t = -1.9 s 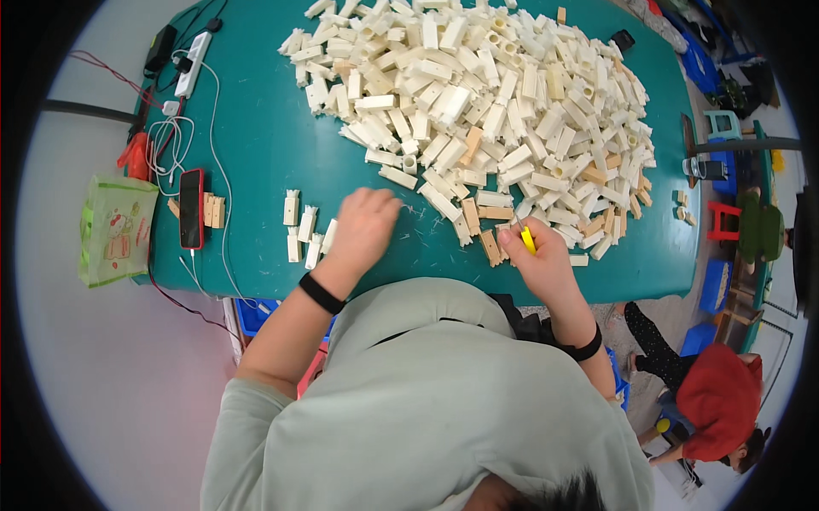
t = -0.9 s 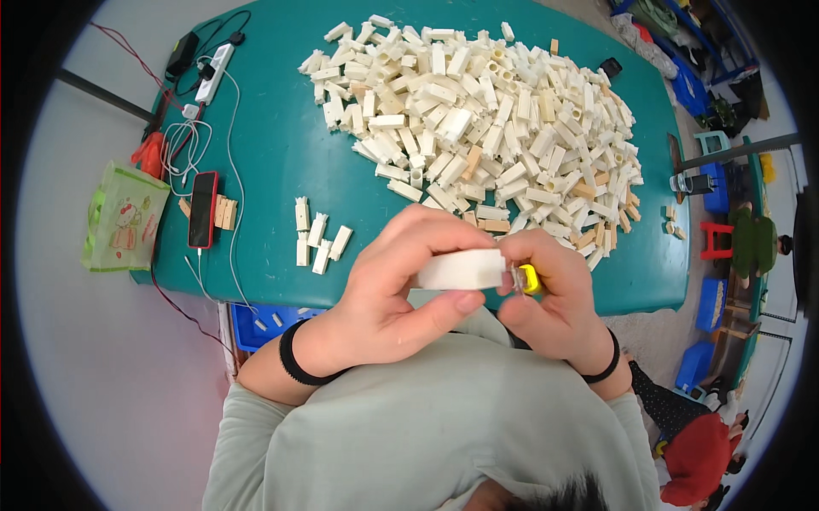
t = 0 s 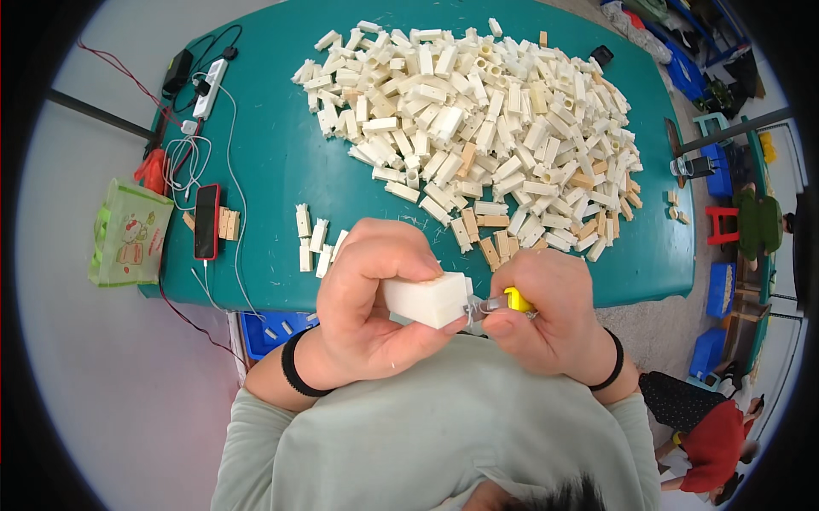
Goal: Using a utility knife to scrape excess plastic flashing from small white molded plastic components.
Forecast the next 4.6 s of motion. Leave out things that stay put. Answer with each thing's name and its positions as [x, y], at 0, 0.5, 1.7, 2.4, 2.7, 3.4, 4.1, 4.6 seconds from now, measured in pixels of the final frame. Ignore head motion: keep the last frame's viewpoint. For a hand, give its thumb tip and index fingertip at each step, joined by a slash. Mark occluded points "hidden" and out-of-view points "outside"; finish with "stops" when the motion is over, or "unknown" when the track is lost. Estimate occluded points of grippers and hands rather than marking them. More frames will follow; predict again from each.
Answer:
yellow utility knife: [513, 300] [523, 251] [505, 285] [505, 287] [510, 282] [516, 260] [524, 234] [518, 268]
white molded plastic piece: [427, 299] [447, 305] [413, 270] [422, 285] [431, 292] [448, 279] [458, 283] [440, 271]
left hand: [457, 320]/[428, 265] [467, 348]/[470, 295] [445, 296]/[411, 244] [449, 307]/[419, 256] [454, 316]/[435, 266] [466, 313]/[458, 262] [473, 309]/[470, 265] [461, 302]/[451, 256]
right hand: [473, 323]/[507, 300] [488, 269]/[516, 260] [471, 304]/[500, 292] [464, 307]/[504, 290] [467, 302]/[508, 286] [472, 289]/[501, 274] [480, 249]/[506, 255] [479, 286]/[522, 277]

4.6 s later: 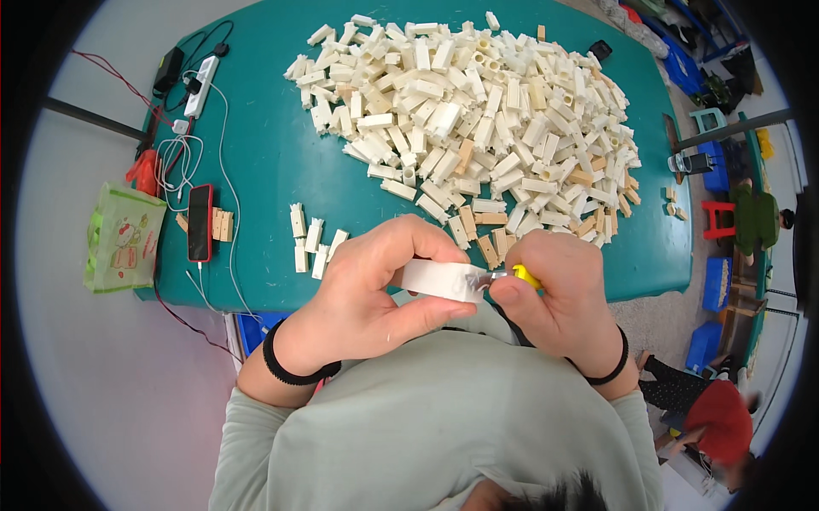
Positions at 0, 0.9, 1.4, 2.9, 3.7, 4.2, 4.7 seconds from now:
yellow utility knife: [522, 275] [539, 243] [543, 265] [536, 272] [541, 284] [527, 285] [514, 290]
white molded plastic piece: [443, 280] [456, 302] [437, 266] [447, 271] [466, 258] [433, 258] [444, 280]
left hand: [464, 311]/[454, 264] [468, 333]/[467, 288] [451, 295]/[451, 238] [448, 286]/[437, 213] [438, 293]/[441, 236] [444, 276]/[440, 221] [428, 276]/[436, 246]
right hand: [482, 294]/[526, 283] [503, 254]/[519, 252] [488, 285]/[488, 259] [472, 294]/[489, 253] [470, 301]/[498, 256] [490, 307]/[501, 263] [474, 318]/[491, 285]

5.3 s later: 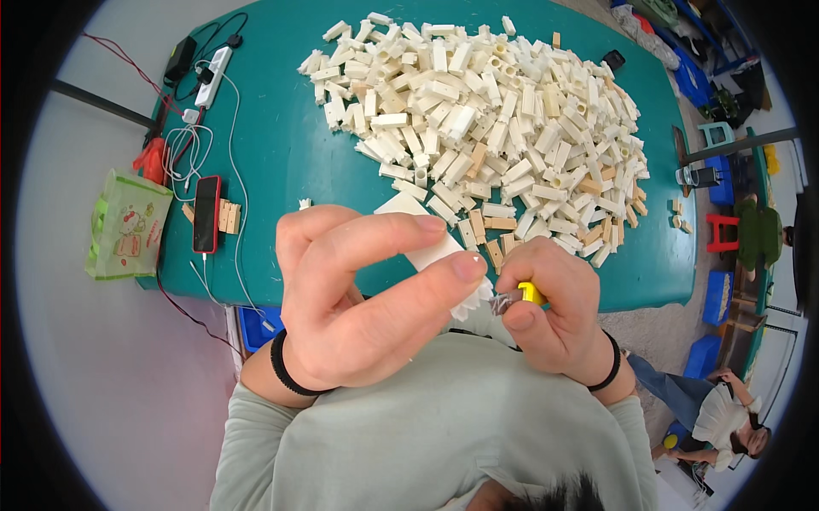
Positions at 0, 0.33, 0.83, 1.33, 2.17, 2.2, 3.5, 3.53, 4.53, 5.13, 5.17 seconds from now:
yellow utility knife: [527, 294] [530, 283] [538, 285] [547, 262] [671, 271] [682, 273] hidden hidden [730, 442] stops
white molded plastic piece: [442, 259] [439, 261] [433, 265] [445, 270] [424, 260] [422, 258] [413, 242] [411, 244] [436, 229] [423, 226] [421, 225]
left hand: [430, 278]/[456, 264] [419, 293]/[453, 260] [421, 292]/[455, 270] [424, 294]/[468, 266] [415, 267]/[399, 227] [414, 267]/[395, 226] [404, 242]/[388, 203] [407, 241]/[392, 202] [429, 225]/[419, 190] [415, 223]/[409, 189] [414, 223]/[407, 189]
right hand: [488, 316]/[511, 290] [486, 297]/[518, 279] [508, 309]/[513, 285] [492, 280]/[512, 274] [651, 268]/[673, 258] [662, 268]/[682, 259] unknown

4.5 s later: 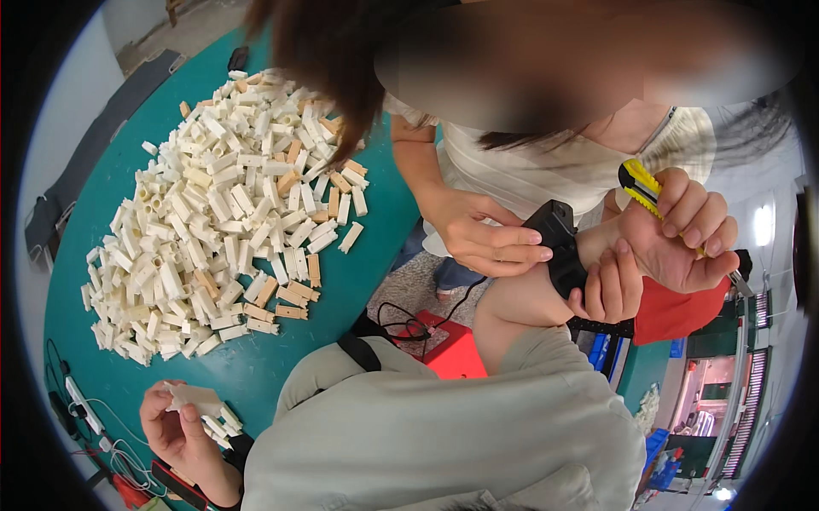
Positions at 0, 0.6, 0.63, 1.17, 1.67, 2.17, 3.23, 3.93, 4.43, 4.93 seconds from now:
yellow utility knife: [645, 190] [646, 191] [643, 188] [528, 128] [580, 39] outside outside outside outside outside
white molded plastic piece: [195, 400] [191, 405] [191, 405] [184, 410] [191, 416] [190, 408] [192, 402] stops
left hand: [186, 407]/[166, 395] [184, 412]/[165, 398] [184, 412]/[165, 399] [178, 419]/[157, 406] [181, 423]/[162, 411] [185, 415]/[167, 405] [191, 410]/[171, 397] stops
right hand: [734, 272]/[708, 257] [738, 279]/[711, 264] [739, 279]/[713, 263] [726, 194]/[681, 191] [645, 42]/[634, 69] [482, 130]/[469, 163] [444, 120]/[434, 156] [460, 117]/[444, 156] [465, 96]/[445, 133] [442, 98]/[416, 143]

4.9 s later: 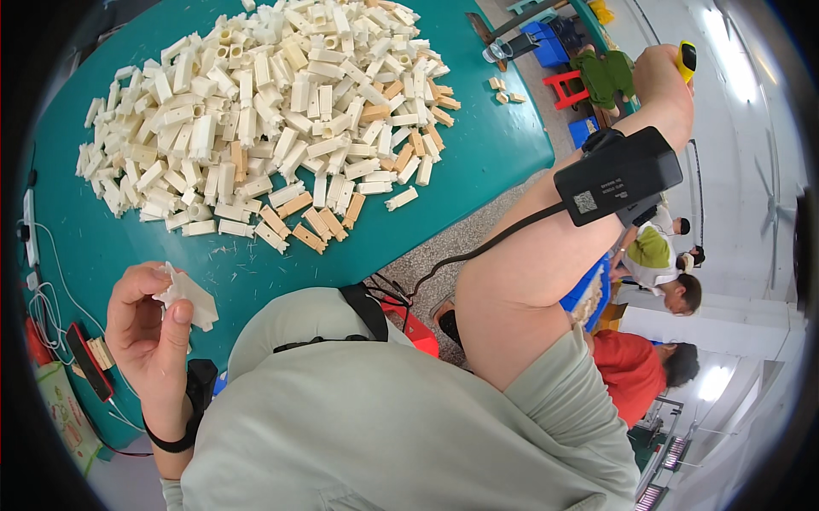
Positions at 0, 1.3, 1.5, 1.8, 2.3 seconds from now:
yellow utility knife: [686, 61] [286, 291] [288, 308] [292, 306] [299, 285]
white molded plastic piece: [186, 296] [231, 361] [208, 382] [221, 387] [232, 387]
left hand: [184, 306]/[163, 280] [235, 360]/[204, 307] [209, 381]/[177, 322] [219, 386]/[188, 324] [235, 392]/[204, 327]
right hand: [660, 178]/[636, 192] [226, 330]/[237, 299] [251, 362]/[266, 293] [255, 347]/[294, 299] [260, 330]/[306, 279]

